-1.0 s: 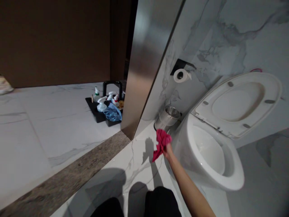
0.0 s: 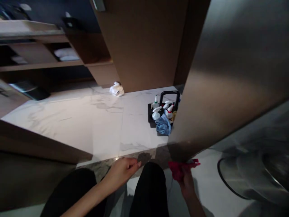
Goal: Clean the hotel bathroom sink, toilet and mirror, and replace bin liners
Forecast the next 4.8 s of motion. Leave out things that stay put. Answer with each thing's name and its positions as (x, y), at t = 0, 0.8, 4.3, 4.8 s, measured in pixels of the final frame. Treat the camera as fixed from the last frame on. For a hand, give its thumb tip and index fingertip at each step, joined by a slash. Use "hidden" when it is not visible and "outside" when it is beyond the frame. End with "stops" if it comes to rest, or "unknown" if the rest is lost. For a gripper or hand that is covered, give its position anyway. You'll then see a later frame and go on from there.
yellow cleaning cloth: (174, 115) (174, 115) hidden (2, 2)
left hand: (141, 162)/(130, 171) (137, 140)/(138, 145) unknown

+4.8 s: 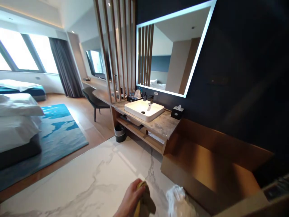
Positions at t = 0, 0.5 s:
yellow cleaning cloth: (145, 201) (148, 98)
left hand: (147, 188)/(142, 194) (148, 88)/(147, 90)

